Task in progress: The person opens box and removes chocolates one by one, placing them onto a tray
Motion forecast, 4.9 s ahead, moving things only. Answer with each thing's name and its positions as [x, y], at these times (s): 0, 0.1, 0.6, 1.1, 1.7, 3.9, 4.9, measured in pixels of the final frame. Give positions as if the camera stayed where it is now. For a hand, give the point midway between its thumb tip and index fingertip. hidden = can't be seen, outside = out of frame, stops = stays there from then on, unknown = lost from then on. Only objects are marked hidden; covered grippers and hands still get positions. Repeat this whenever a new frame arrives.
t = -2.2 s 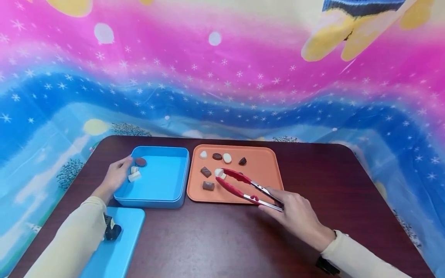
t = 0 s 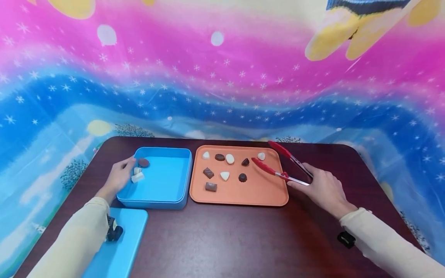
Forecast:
red and steel tongs: [287, 167] [285, 166] [261, 169] [243, 174] [219, 182] [166, 169] [167, 169]
right hand: [297, 175] [295, 174] [272, 174] [253, 180] [229, 189] [176, 175] [176, 175]

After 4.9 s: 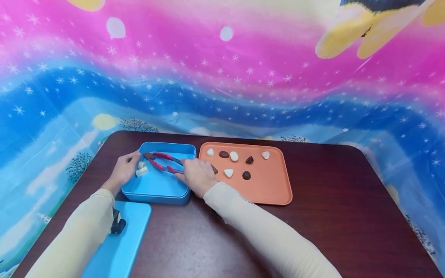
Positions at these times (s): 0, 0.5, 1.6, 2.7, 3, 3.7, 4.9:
red and steel tongs: [171, 164] [172, 164] [184, 172] [218, 177] [228, 179] [251, 185] [254, 190]
brown oval chocolate: [148, 156] [147, 154] [153, 158] [183, 159] [192, 161] [215, 168] [224, 178]
right hand: [180, 171] [180, 169] [194, 177] [228, 183] [237, 185] [263, 192] [264, 196]

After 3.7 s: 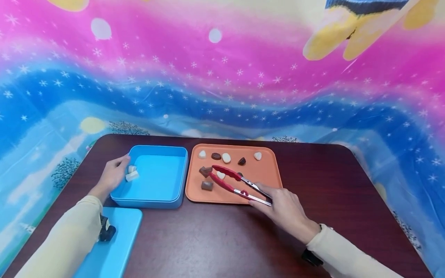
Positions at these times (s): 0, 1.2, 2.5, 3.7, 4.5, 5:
red and steel tongs: [243, 186] [246, 191] [224, 184] [198, 178] [174, 179] [163, 179]
brown oval chocolate: [207, 171] [216, 180] stops
right hand: [255, 193] [256, 197] [233, 187] [205, 186] [180, 182] [168, 182]

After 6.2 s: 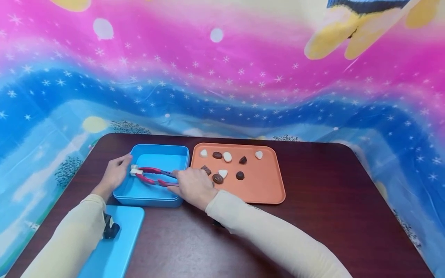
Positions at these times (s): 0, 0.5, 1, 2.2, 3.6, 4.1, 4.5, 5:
red and steel tongs: [164, 178] [171, 180] [181, 179] [216, 184] [276, 187] [277, 187] [277, 184] [277, 181]
white rectangular chocolate: [136, 171] [139, 170] [147, 168] [183, 168] [245, 166] [247, 168] stops
right hand: [171, 184] [178, 185] [189, 186] [226, 191] [287, 192] stops

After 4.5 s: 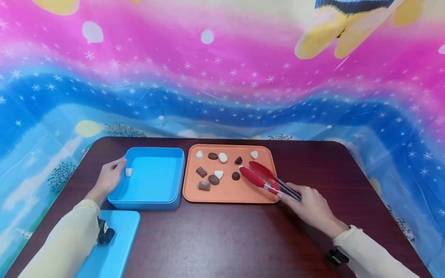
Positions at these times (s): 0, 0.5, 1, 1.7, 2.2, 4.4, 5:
red and steel tongs: [273, 183] [272, 181] [258, 179] [230, 178] [205, 173] [157, 179] [153, 178]
right hand: [285, 189] [282, 189] [267, 186] [239, 183] [212, 179] [161, 183] [162, 185]

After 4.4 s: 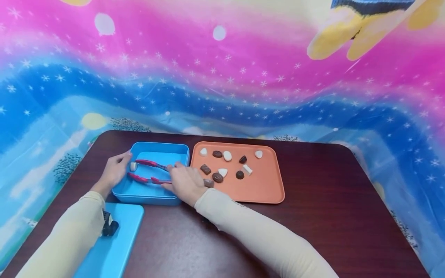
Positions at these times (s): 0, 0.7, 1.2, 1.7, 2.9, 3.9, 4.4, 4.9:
red and steel tongs: [162, 175] [158, 174] [159, 172] [165, 162] [206, 175] [250, 192] [275, 202] [284, 201]
small white chocolate: [133, 166] [133, 167] [134, 163] [137, 147] [172, 158] [217, 173] [241, 183] [249, 185]
right hand: [166, 179] [166, 181] [168, 180] [170, 166] [213, 183] [260, 199] [286, 208] [294, 208]

